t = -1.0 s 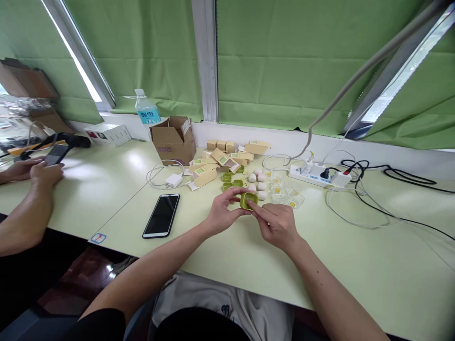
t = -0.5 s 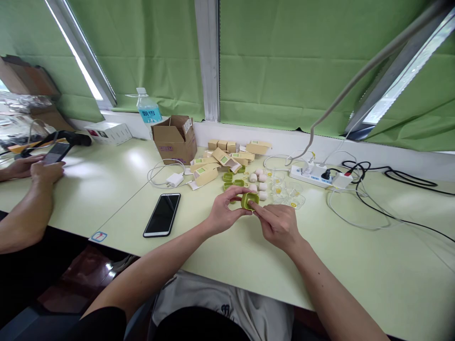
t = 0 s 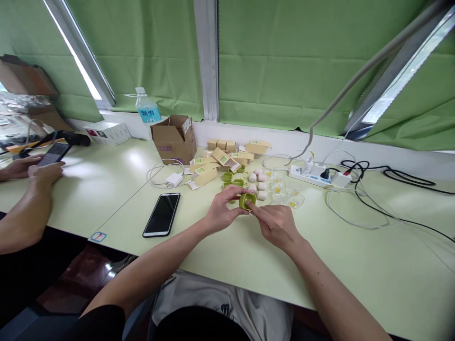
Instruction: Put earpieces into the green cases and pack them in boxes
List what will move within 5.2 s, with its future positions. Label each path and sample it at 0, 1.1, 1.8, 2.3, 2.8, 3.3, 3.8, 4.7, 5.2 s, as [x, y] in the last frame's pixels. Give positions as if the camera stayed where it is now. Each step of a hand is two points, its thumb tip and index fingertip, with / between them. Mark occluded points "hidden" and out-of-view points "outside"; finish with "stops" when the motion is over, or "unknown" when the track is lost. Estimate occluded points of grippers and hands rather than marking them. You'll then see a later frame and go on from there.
green plastic case: [247, 201] [237, 189] [240, 191] [244, 195] [247, 201] stops
white rounded earpiece: hidden [253, 203] [256, 199] [259, 194] [257, 199] stops
left hand: [251, 212]/[251, 194] [243, 197]/[235, 183] [246, 199]/[239, 185] [248, 203]/[245, 187] [252, 210]/[253, 192] stops
right hand: [262, 211]/[245, 203] [262, 204]/[260, 195] [257, 200]/[257, 196] [260, 198]/[258, 190] [254, 202]/[253, 196] [255, 200]/[253, 196] [251, 201]/[250, 197] [253, 199]/[251, 193] [254, 198]/[251, 193]

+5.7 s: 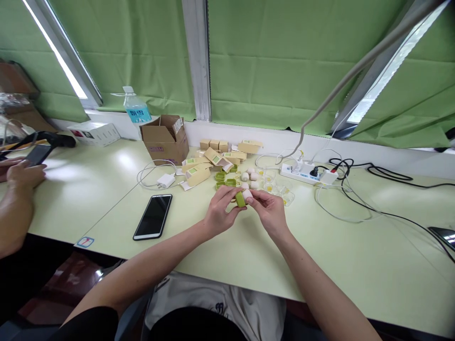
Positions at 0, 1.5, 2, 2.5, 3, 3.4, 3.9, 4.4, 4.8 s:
green plastic case: [240, 200] [238, 199] [230, 190] [226, 186] [226, 187] [230, 189] [238, 197] [241, 200] [241, 201]
white rounded earpiece: [247, 195] [245, 197] [237, 189] [233, 185] [234, 186] [237, 188] [245, 197] [248, 201] [248, 201]
clear plastic lid: hidden hidden [272, 206] [274, 203] [267, 190] [265, 192] [255, 198] [254, 201] [255, 202]
left hand: [245, 205]/[245, 190] [245, 205]/[244, 188] [236, 196]/[233, 181] [233, 193]/[228, 177] [233, 194]/[229, 178] [235, 197]/[230, 180] [242, 205]/[241, 187] [243, 208]/[245, 190] [243, 208]/[245, 191]
right hand: [245, 197]/[243, 191] [254, 193]/[246, 186] [276, 191]/[278, 184] [278, 208]/[273, 205] [274, 190]/[275, 190] [268, 193]/[267, 179] [254, 200]/[248, 186] [252, 201]/[248, 189] [252, 201]/[247, 190]

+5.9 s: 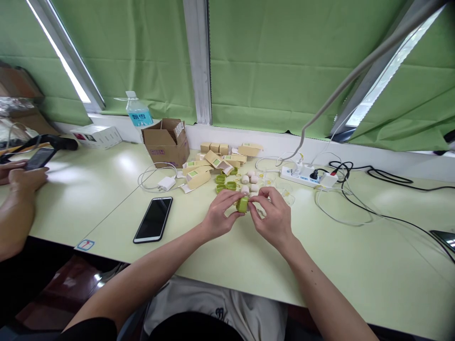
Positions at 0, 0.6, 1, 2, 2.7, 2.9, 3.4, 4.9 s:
green plastic case: [242, 205] [238, 198] [243, 204] [249, 207] [247, 203] [243, 212] [238, 214] [238, 216]
clear plastic lid: hidden hidden [262, 210] [256, 207] [248, 211] [243, 218] [237, 220] [239, 223]
tan packaging box: [199, 179] [199, 179] [199, 179] [199, 179] [201, 178] [202, 176] [217, 166] [257, 181]
left hand: [244, 211]/[247, 194] [241, 205]/[240, 190] [245, 211]/[246, 195] [250, 217]/[254, 193] [202, 176]/[192, 168] [201, 181]/[192, 174] [214, 178]/[205, 166] [240, 210]/[252, 185]
right hand: [251, 202]/[248, 201] [261, 193]/[264, 187] [265, 186]/[256, 200] [257, 195]/[255, 195] [244, 205]/[248, 198] [239, 214]/[245, 207] [241, 211]/[247, 208] [257, 197]/[259, 185]

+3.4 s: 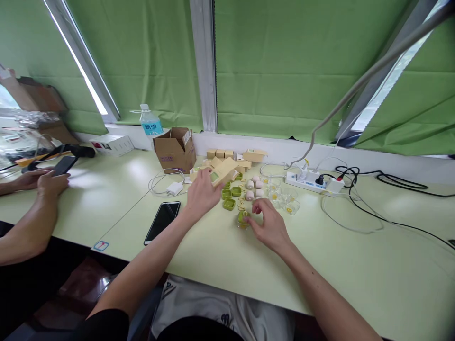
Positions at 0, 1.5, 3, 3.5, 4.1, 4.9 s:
tan packaging box: [223, 171] [262, 187] [251, 192] [259, 191] [257, 192] [262, 198]
left hand: [220, 183]/[212, 171] [246, 215]/[257, 190] [246, 206]/[244, 183] [251, 207]/[248, 189] [253, 205]/[246, 191] [246, 202]/[250, 196]
right hand: [246, 216]/[252, 212] [262, 202]/[264, 190] [255, 209]/[253, 193] [260, 201]/[270, 189] [255, 204]/[269, 187] [265, 206]/[260, 193]

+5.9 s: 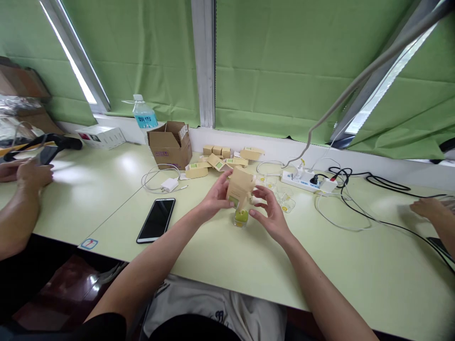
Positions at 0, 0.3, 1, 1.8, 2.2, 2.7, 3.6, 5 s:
green plastic case: [242, 216] [242, 214] [266, 198] [252, 207] hidden hidden hidden hidden
clear plastic lid: [241, 224] [241, 222] [256, 198] [245, 207] hidden hidden hidden hidden
tan packaging box: [240, 186] [235, 182] [247, 208] [248, 220] [253, 206] [250, 201] [252, 206] [243, 202]
left hand: [237, 205]/[237, 171] [237, 198]/[229, 172] [237, 213]/[249, 200] [235, 213]/[247, 198] [250, 217]/[244, 193] [250, 212]/[245, 192] [253, 209]/[251, 191] [251, 209]/[247, 191]
right hand: [249, 209]/[256, 188] [242, 224]/[240, 208] [260, 206]/[266, 189] [256, 215]/[250, 200] [270, 203]/[273, 197] [259, 208]/[260, 197] [258, 210]/[268, 191] [251, 211]/[246, 200]

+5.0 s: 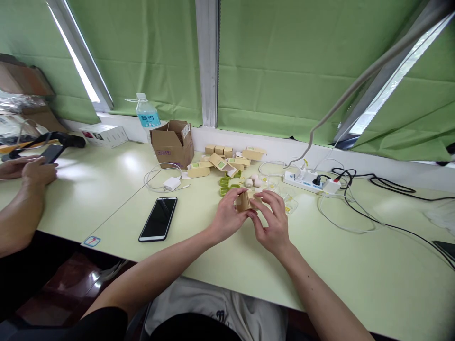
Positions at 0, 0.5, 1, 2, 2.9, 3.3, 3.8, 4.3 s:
tan packaging box: [245, 202] [253, 200] [258, 198] [251, 196] [246, 143] [239, 147] [238, 153] [237, 152]
tan packaging box: [252, 154] [252, 154] [252, 154] [256, 153] [224, 203] [224, 210] [225, 211] [226, 215]
left hand: [253, 210]/[249, 191] [248, 213]/[250, 191] [231, 164]/[233, 156] [249, 156]/[246, 153] [195, 223]/[200, 225] [195, 228]/[202, 231] [196, 230]/[204, 232] [200, 231]/[204, 236]
right hand: [253, 211]/[249, 200] [249, 208]/[257, 196] [261, 201]/[269, 195] [249, 206]/[254, 194] [247, 147]/[250, 137] [239, 151]/[241, 142] [236, 151]/[239, 149] [249, 174]/[242, 161]

